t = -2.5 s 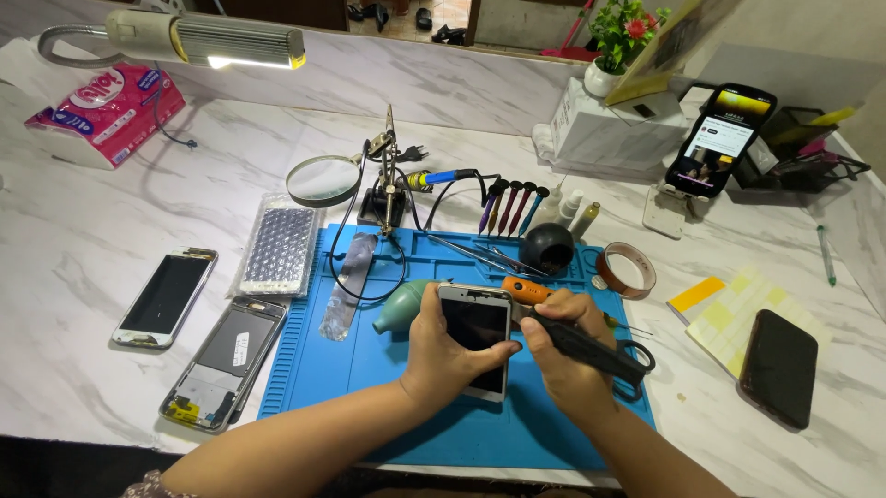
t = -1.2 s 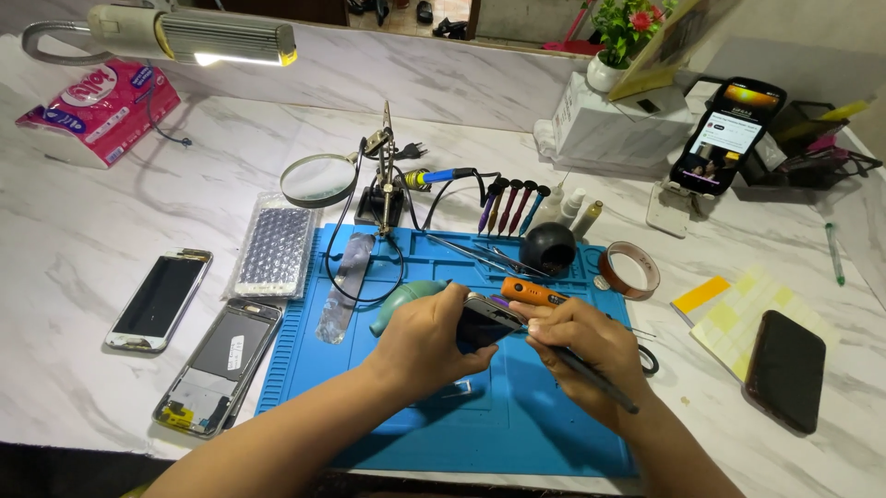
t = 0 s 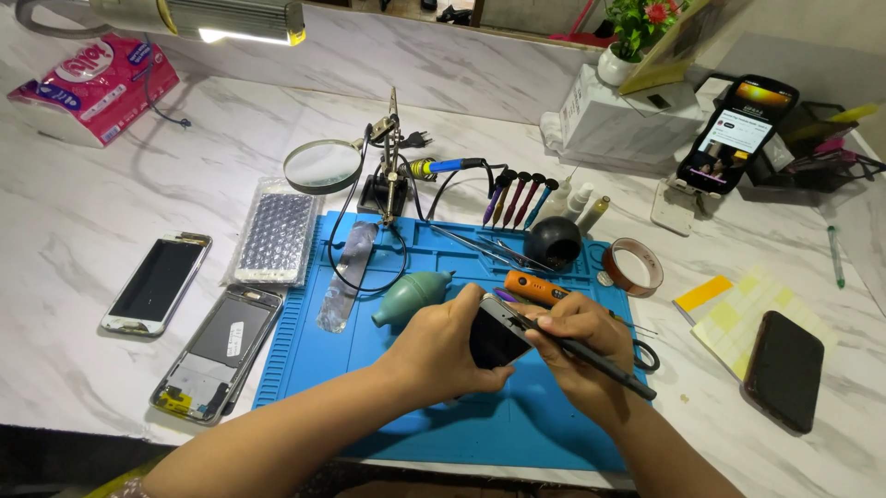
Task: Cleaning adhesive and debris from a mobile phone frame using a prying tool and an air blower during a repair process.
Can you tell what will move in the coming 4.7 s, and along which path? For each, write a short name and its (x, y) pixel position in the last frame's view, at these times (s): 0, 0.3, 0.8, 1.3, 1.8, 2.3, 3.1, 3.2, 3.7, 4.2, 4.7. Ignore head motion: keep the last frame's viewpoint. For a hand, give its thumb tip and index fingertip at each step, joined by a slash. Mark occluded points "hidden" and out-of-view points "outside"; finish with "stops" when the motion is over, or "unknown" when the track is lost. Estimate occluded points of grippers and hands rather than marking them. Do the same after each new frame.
black-handled prying tool: (591, 357) (573, 380) (598, 343) (616, 345) (602, 363) (584, 377) (593, 324) (593, 322) (598, 338) (559, 380) (585, 320)
left hand: (508, 375)/(478, 317) (510, 378)/(480, 323) (512, 383)/(484, 321) (514, 375)/(476, 311) (506, 366)/(473, 305) (497, 356)/(468, 306) (491, 363)/(477, 300) (493, 365)/(480, 303) (502, 378)/(475, 320) (503, 371)/(470, 321) (501, 377)/(488, 293)
right hand: (533, 335)/(541, 329) (521, 342)/(523, 337) (544, 332)/(554, 319) (562, 329)/(575, 317) (544, 342)/(548, 333) (531, 341)/(531, 330) (535, 326)/(545, 316) (540, 324)/(549, 315) (541, 337)/(549, 323) (513, 341)/(514, 336) (532, 314)/(542, 310)

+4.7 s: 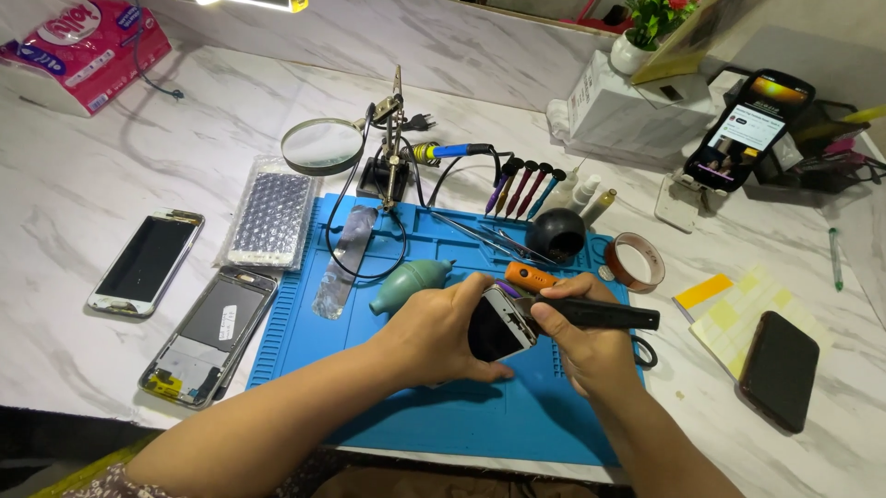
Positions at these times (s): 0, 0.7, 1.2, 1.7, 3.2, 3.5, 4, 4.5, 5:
white smartphone with black screen: (496, 328) (486, 324) (473, 341) (468, 351) (471, 305) (471, 300) (461, 301) (476, 290) (466, 278)
black-handled prying tool: (592, 314) (616, 326) (523, 358) (529, 372) (627, 320) (625, 327) (609, 330) (617, 312) (622, 313)
left hand: (503, 368)/(493, 282) (505, 348)/(507, 273) (494, 333)/(511, 290) (495, 343)/(523, 320) (505, 339)/(527, 294) (506, 332)/(534, 312) (499, 332)/(530, 324) (497, 344)/(522, 304) (473, 269)/(459, 237)
right hand: (538, 305)/(548, 302) (588, 292)/(577, 281) (510, 316)/(529, 299) (506, 320)/(536, 330) (572, 295)/(578, 281) (569, 308)/(573, 287) (553, 317)/(551, 301) (539, 294)/(561, 285) (544, 286)/(570, 283)

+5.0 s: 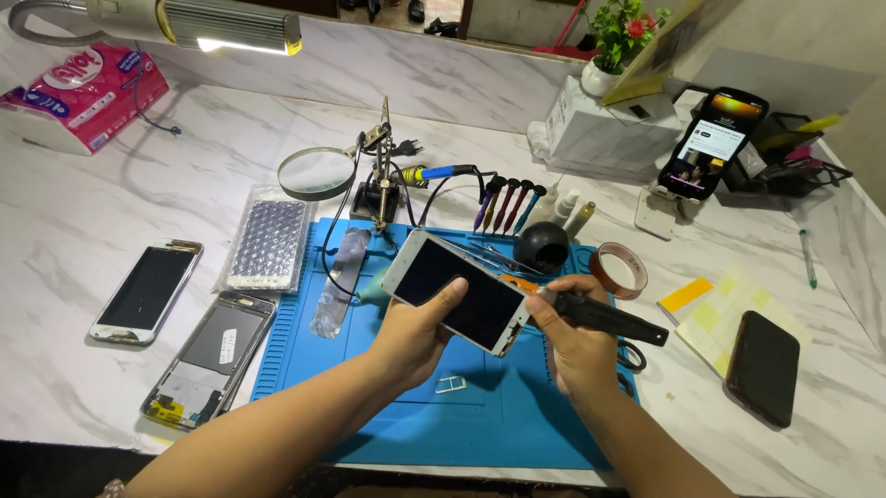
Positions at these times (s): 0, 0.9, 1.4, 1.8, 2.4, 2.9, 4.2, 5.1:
white smartphone with black screen: (455, 292) (437, 289) (447, 306) (463, 325) (473, 335) (474, 345) (465, 333) (472, 337)
black-handled prying tool: (602, 317) (577, 332) (558, 364) (562, 349) (568, 365) (581, 402) (589, 388) (583, 342)
left hand: (462, 283)/(447, 255) (445, 265)/(439, 258) (459, 287)/(450, 275) (480, 309)/(478, 289) (496, 330)/(491, 303) (502, 353)/(497, 324) (488, 333)/(482, 308) (495, 336)/(491, 312)
right hand: (529, 296)/(553, 291) (529, 327)/(534, 307) (506, 338)/(511, 328) (511, 334)/(518, 319) (515, 333)/(523, 322) (522, 361)/(526, 353) (524, 361)/(534, 354) (525, 338)/(526, 327)

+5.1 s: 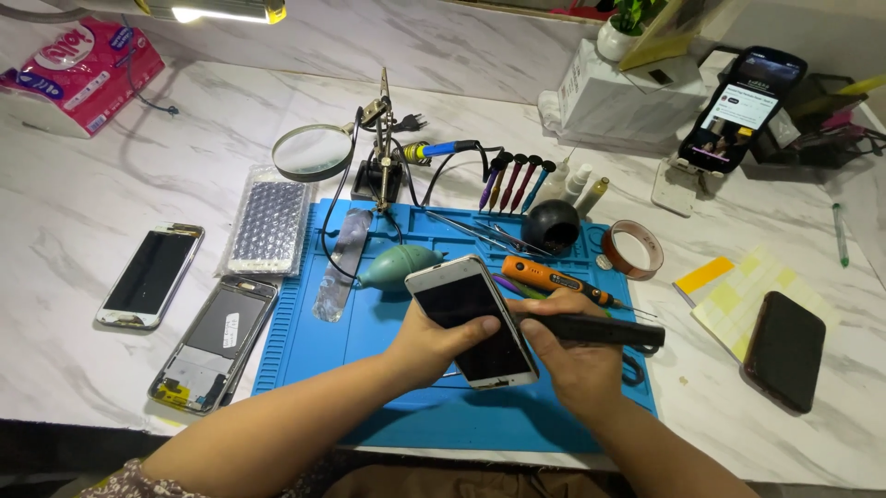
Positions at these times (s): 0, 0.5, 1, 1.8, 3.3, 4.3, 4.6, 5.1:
white smartphone with black screen: (472, 322) (469, 327) (472, 335) (474, 350) (487, 362) (481, 356) (477, 355) (479, 366)
black-handled prying tool: (588, 329) (574, 319) (579, 354) (596, 354) (632, 352) (612, 398) (596, 396) (599, 350)
left hand: (495, 321)/(493, 296) (434, 272)/(511, 284) (421, 265)/(515, 312) (421, 280)/(526, 325) (444, 327)/(513, 381) (464, 354)/(489, 376) (464, 358)/(490, 378) (465, 344)/(492, 373)
right hand: (527, 324)/(528, 312) (523, 323)/(524, 308) (515, 336)/(518, 339) (533, 327)/(544, 322) (566, 354)/(578, 339) (534, 368)/(537, 372) (528, 356)/(527, 365) (532, 370)/(535, 356)

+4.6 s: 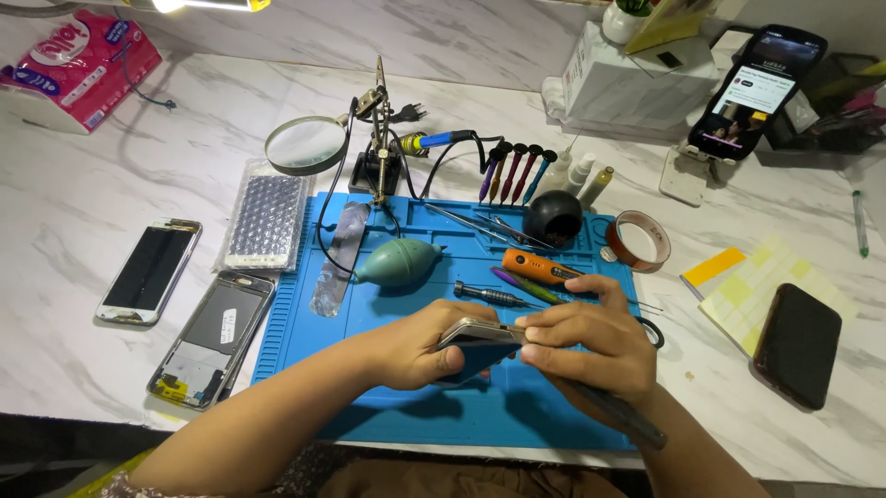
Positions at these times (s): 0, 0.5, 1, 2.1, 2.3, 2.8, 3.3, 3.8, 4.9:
white smartphone with black screen: (473, 349) (475, 360) (479, 365) (465, 346) (459, 336) (458, 340) (459, 350) (461, 356) (455, 359)
black-handled prying tool: (595, 391) (599, 344) (618, 345) (577, 285) (577, 287) (577, 306) (552, 353) (576, 316) (610, 327)
left hand: (458, 353)/(488, 372) (459, 338)/(491, 367) (444, 326)/(520, 367) (483, 282)/(507, 350) (480, 274)/(500, 340) (484, 297)/(506, 346) (475, 306)/(504, 361) (477, 316)/(510, 365) (479, 337)/(512, 346)
right hand: (526, 350)/(524, 359) (530, 364)/(533, 350) (550, 358)/(556, 342) (532, 289)/(542, 268) (525, 289)/(537, 273) (522, 306)/(540, 295) (504, 337)/(513, 325) (516, 312)/(527, 304) (551, 339)/(563, 327)

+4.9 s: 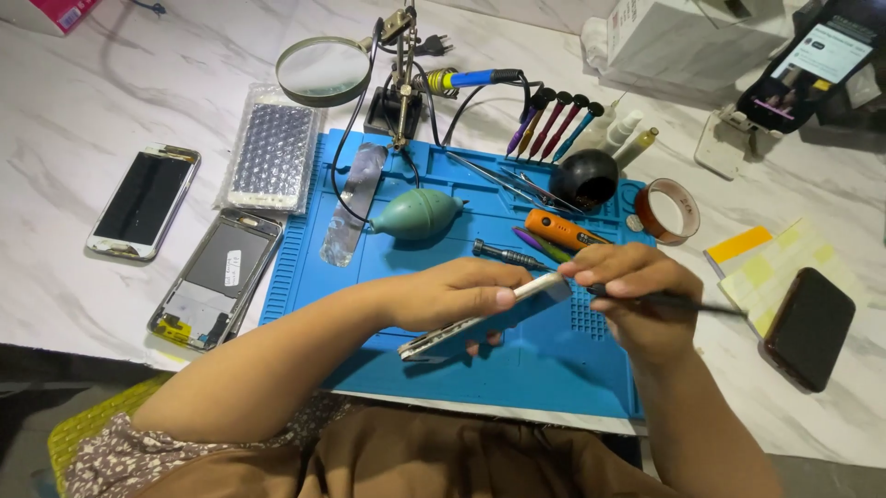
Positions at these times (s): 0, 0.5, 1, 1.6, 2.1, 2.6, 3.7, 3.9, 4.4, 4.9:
white smartphone with black screen: (485, 318) (486, 317) (533, 208) (474, 224) (462, 223) (454, 220) (470, 215) stops
black-handled prying tool: (662, 299) (653, 281) (627, 270) (629, 299) (588, 294) (542, 329) (629, 291) (626, 293) (565, 320) (552, 334)
left hand: (516, 298)/(544, 309) (519, 259)/(519, 320) (441, 179)/(478, 148) (486, 205)/(434, 172) (482, 203)/(426, 175) (478, 203)/(416, 182) (472, 189)/(439, 178) stops
right hand: (592, 306)/(609, 295) (637, 291)/(596, 299) (596, 258)/(573, 227) (589, 275)/(586, 255) (534, 274)/(540, 262) (518, 285)/(508, 271) (568, 270)/(577, 258) (564, 272)/(570, 260) (547, 280)/(540, 277) (542, 277)/(528, 282)

